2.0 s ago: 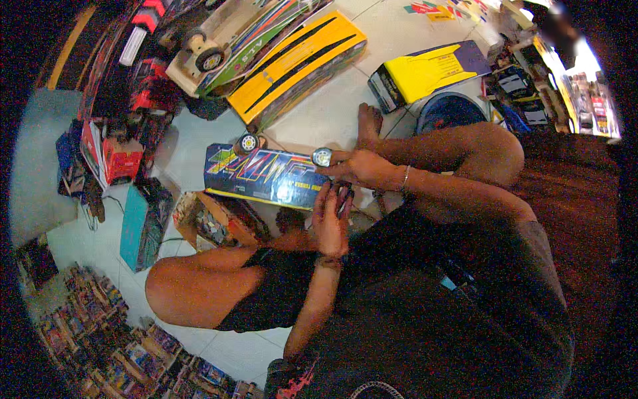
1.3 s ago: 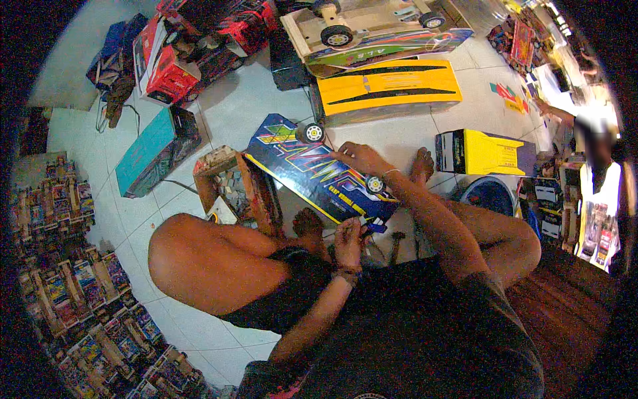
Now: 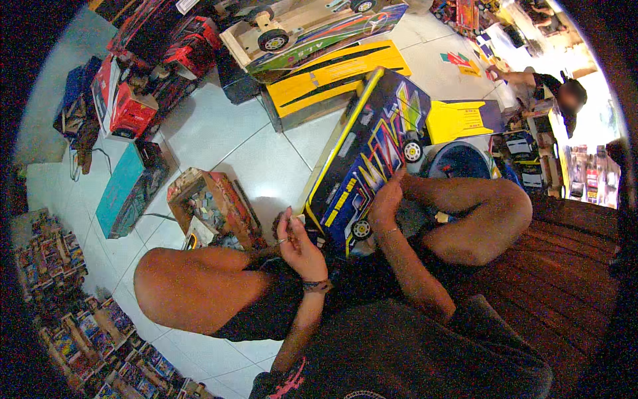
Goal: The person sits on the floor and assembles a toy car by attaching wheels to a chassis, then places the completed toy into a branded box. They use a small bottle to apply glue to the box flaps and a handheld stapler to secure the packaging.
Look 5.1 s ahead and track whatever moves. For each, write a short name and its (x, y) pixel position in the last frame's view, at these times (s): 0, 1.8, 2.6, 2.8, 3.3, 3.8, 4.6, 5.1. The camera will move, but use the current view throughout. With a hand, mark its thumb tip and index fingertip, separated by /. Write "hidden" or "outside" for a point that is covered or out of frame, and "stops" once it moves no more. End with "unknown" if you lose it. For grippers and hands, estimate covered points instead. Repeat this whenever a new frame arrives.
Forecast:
blue toy bus with yellow roof: (367, 160) (354, 150) stops
small wooden-handled hammer: (381, 213) (381, 213) (381, 213) (381, 213) hidden hidden (376, 238) (386, 214)
small metal tab: (299, 219) (295, 183) (298, 189) (297, 188) (298, 187) (297, 188) hidden hidden
left hand: (295, 220)/(291, 211) (294, 184)/(291, 184) (298, 190)/(293, 190) (296, 188)/(294, 188) (295, 187)/(294, 187) (295, 190)/(293, 189) (262, 198)/(262, 197) (284, 197)/(281, 195)
right hand: (403, 167)/(383, 168) (470, 169)/(464, 142) (326, 220)/(324, 208) (322, 227)/(320, 216) (338, 222)/(338, 210) (388, 202)/(390, 192) (377, 243)/(381, 243) (388, 225)/(388, 224)

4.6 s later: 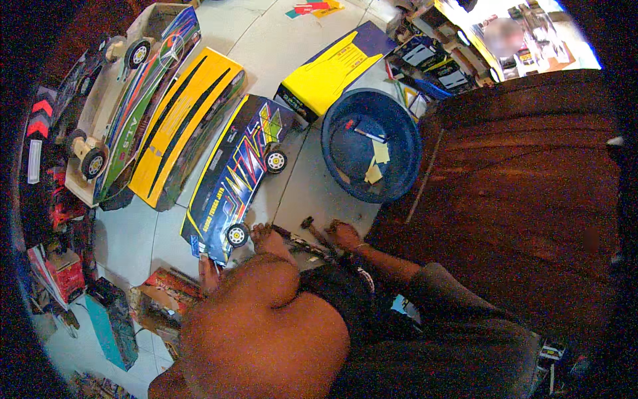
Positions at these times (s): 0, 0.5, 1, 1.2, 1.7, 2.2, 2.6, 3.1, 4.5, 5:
small wooden-handled hammer: (319, 235) (320, 203) (283, 172) (240, 188) (219, 224) (209, 222) (216, 223) (218, 225) (229, 270) hidden
left hand: (202, 262)/(204, 258) (214, 254)/(213, 251) (213, 244)/(213, 242) (213, 241)/(214, 241) (216, 239)/(214, 240) (214, 238)/(212, 238) (216, 237)/(214, 237) (210, 240)/(212, 236) (208, 246)/(218, 238) (205, 236)/(227, 227)
right hand: (326, 235)/(331, 232) (328, 211)/(328, 208) (303, 169)/(299, 177) (266, 190)/(262, 183) (252, 217)/(236, 209) (244, 213)/(220, 212) (248, 215)/(225, 214) (252, 211)/(228, 212) (234, 267)/(212, 256) (239, 336)/(220, 308)

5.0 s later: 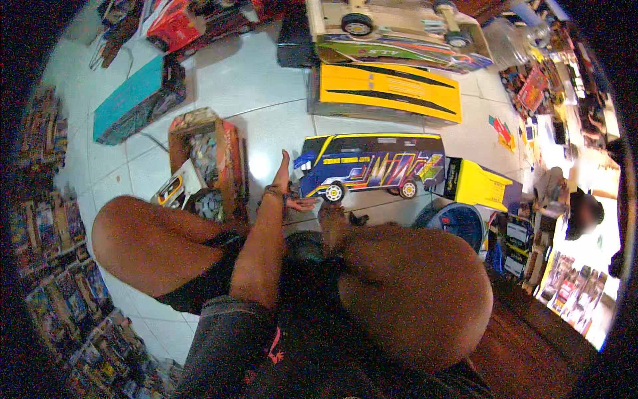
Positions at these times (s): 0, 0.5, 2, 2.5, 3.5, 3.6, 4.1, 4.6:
blue toy bus with yellow roof: (372, 165) (365, 165) (363, 154) (361, 162) stops
small metal tab: hidden hidden hidden hidden hidden hidden (226, 218) (271, 134)
left hand: (288, 156)/(306, 172) (297, 154)/(316, 165) (298, 159)/(282, 138) (328, 209)/(314, 168) (238, 198)/(234, 193) (239, 198)/(233, 192) (238, 227)/(226, 209) (278, 153)/(268, 128)
right hand: (360, 284)/(349, 244) (436, 136)/(442, 143) (447, 180)/(448, 176) (397, 246)/(386, 242) (251, 312)/(227, 255) (312, 253)/(288, 214) (399, 159)/(395, 156) (275, 133)/(276, 129)

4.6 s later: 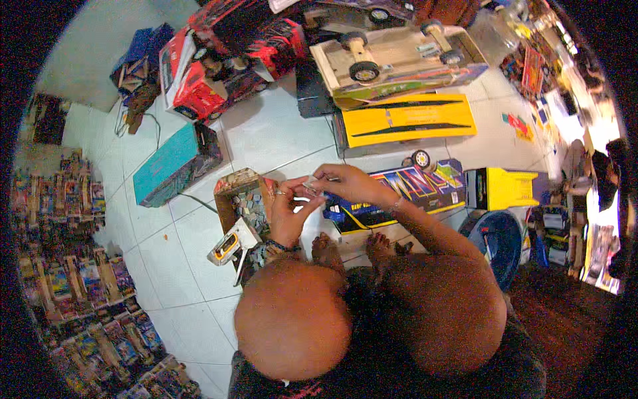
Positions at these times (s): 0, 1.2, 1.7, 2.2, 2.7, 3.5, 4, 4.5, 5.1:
small wooden-handled hammer: hidden hidden hidden hidden hidden (405, 265) (413, 253) (378, 216) (353, 208)
small metal tab: (311, 186) (332, 210) (326, 207) (326, 206) (326, 205) hidden hidden (326, 205) (325, 203)
left hand: (321, 202)/(308, 180) (326, 204)/(327, 203) (322, 200)/(322, 200) (324, 203)/(320, 203) (324, 203)/(319, 202) (313, 205)/(310, 204) (317, 207)/(313, 204) (325, 203)/(322, 201) (328, 204)/(325, 201)
right hand: (315, 185)/(315, 180) (340, 219)/(345, 213) (363, 217)/(363, 208) (375, 246)/(376, 236) (371, 243)/(375, 233) (417, 280)/(421, 276) (421, 277)/(425, 271) (404, 243)/(401, 221) (388, 226)/(369, 212)

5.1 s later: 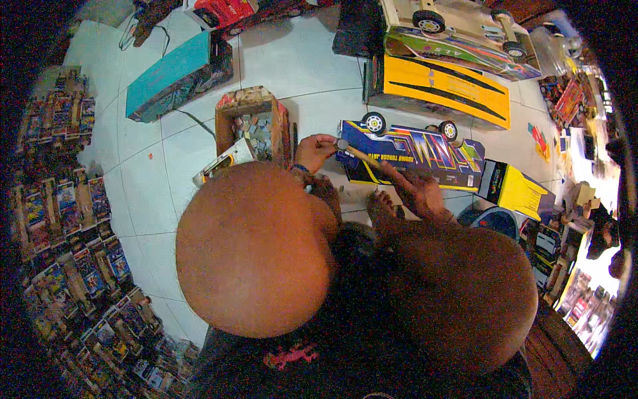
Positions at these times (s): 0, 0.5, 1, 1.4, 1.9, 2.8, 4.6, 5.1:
blue toy bus with yellow roof: (412, 157) (412, 157) (412, 157) (412, 157) (412, 157) (406, 159) (435, 225) (437, 278)
small wooden-handled hammer: (364, 159) (367, 155) (375, 164) (375, 163) (402, 208) hidden hidden hidden
left hand: (340, 147)/(337, 144) (341, 147)/(336, 143) (340, 146)/(336, 144) (340, 145)/(337, 144) (341, 147)/(337, 145) (310, 159)/(315, 153) (349, 132)/(384, 148) (409, 147)/(424, 173)
right hand: (401, 187)/(387, 166) (407, 183)/(393, 164) (395, 194)/(394, 168) (384, 209)/(386, 174) (457, 218)/(462, 199) (401, 142)/(407, 132) (368, 263)/(373, 252) (332, 321)/(326, 307)

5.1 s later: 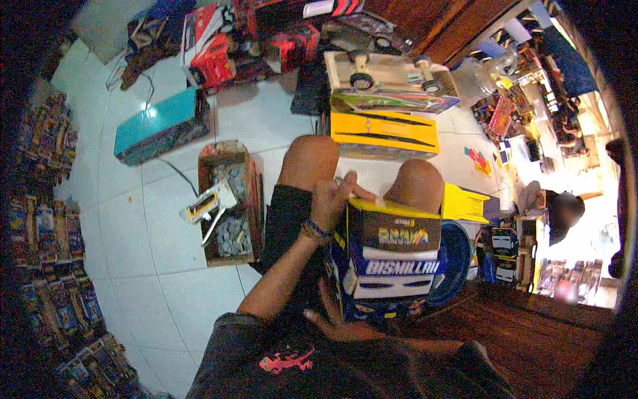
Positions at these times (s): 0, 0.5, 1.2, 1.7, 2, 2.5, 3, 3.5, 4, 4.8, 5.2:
blue toy bus with yellow roof: (387, 257) (318, 250) (306, 242) (317, 230) (337, 220) (351, 215) (369, 210) (374, 207) (383, 210) (365, 210) (334, 243)
metal staple gun with yellow trim: (208, 204) (213, 202) (216, 214) (324, 261) (339, 282) (335, 272) (330, 269) (329, 260) (320, 268) (242, 230) (236, 204)
left hand: (349, 172)/(364, 192) (242, 207)/(226, 189) (222, 236)/(209, 215) (291, 269)/(298, 240) (294, 267)/(310, 241) (299, 248)/(316, 234) (304, 237)/(323, 233) (311, 228)/(325, 225) (319, 231)/(326, 221) (268, 215)/(264, 196) (251, 224)/(246, 203)
right hand: (309, 314)/(302, 303) (377, 201)/(367, 177) (383, 241)/(368, 197) (365, 307)/(372, 241) (343, 311)/(363, 251) (348, 298)/(371, 255) (354, 298)/(374, 255) (352, 297)/(371, 250) (354, 297)/(371, 257) (360, 297)/(379, 245) (412, 223)/(379, 206)

